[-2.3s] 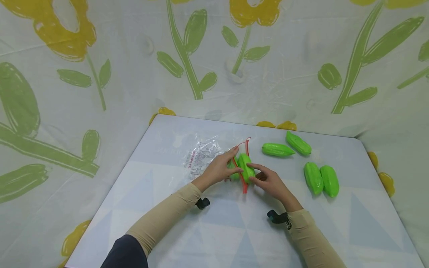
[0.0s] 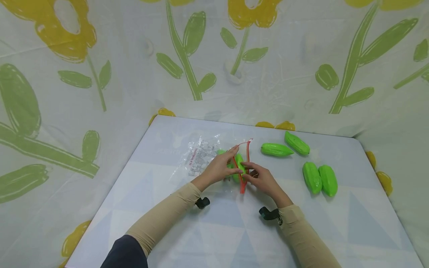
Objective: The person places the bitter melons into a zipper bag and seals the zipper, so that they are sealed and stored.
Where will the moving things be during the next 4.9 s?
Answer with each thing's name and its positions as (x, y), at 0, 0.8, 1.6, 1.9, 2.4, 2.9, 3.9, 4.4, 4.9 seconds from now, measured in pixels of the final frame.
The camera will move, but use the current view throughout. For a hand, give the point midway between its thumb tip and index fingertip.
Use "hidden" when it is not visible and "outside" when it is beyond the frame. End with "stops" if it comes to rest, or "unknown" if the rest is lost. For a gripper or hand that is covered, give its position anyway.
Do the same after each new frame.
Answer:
right hand: (240, 170) (240, 170) (248, 170) (252, 171) (263, 172) (276, 174) (308, 175) (313, 176) (313, 180)

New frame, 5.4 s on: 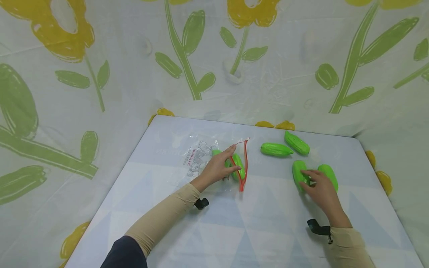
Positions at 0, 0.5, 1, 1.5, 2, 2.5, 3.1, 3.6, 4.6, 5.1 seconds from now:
green bitter melon: (301, 176) (284, 174) (283, 174) (282, 174) (281, 174) (274, 173) (263, 172) (257, 175) (249, 173) (249, 167)
right hand: (301, 178) (284, 176) (283, 176) (282, 176) (281, 176) (275, 175) (264, 176) (258, 178) (250, 177) (250, 170)

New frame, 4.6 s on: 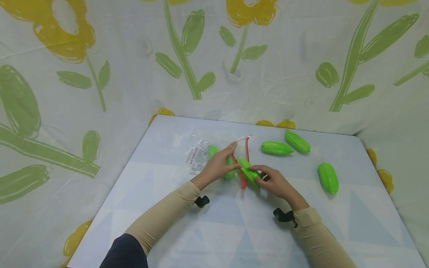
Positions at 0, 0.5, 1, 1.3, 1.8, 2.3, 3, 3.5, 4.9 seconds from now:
green bitter melon: (249, 172) (249, 166) (245, 164) (243, 165) (242, 165) stops
right hand: (250, 175) (250, 168) (244, 166) (242, 166) (243, 166) (241, 168) (243, 168) (251, 167) (294, 170)

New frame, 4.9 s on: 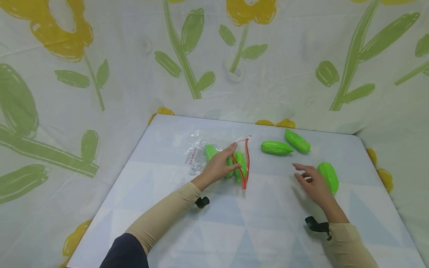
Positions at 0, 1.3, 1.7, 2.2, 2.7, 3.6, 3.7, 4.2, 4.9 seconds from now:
green bitter melon: (328, 178) (328, 177) (323, 178) (302, 175) (285, 173) (279, 172) (278, 172) (269, 170) (255, 169)
right hand: (294, 170) (328, 174) (322, 176) (301, 176) (286, 174) (279, 173) (278, 173) (269, 172) (258, 173)

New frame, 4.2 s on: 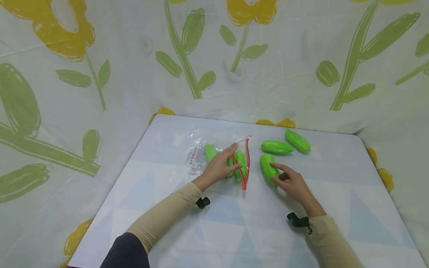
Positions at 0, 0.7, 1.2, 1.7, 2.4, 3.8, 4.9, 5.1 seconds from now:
green bitter melon: (269, 170) (256, 168) (249, 168) (247, 164) (244, 163) (238, 166) stops
right hand: (270, 172) (258, 172) (252, 172) (250, 167) (247, 164) (243, 169) (262, 160) (270, 156)

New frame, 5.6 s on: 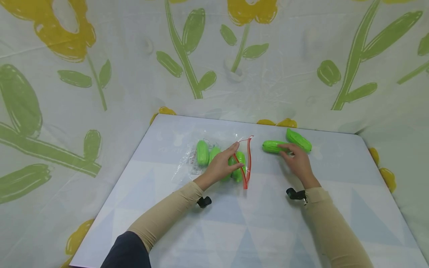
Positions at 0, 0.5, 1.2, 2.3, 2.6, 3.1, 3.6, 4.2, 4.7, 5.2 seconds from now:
green bitter melon: (278, 147) (277, 147) (278, 150) (273, 167) (273, 167) (272, 167) (269, 168) (263, 167) (257, 166) (251, 166)
right hand: (279, 150) (280, 147) (278, 152) (272, 170) (272, 170) (271, 170) (269, 170) (264, 171) (258, 172) (251, 172)

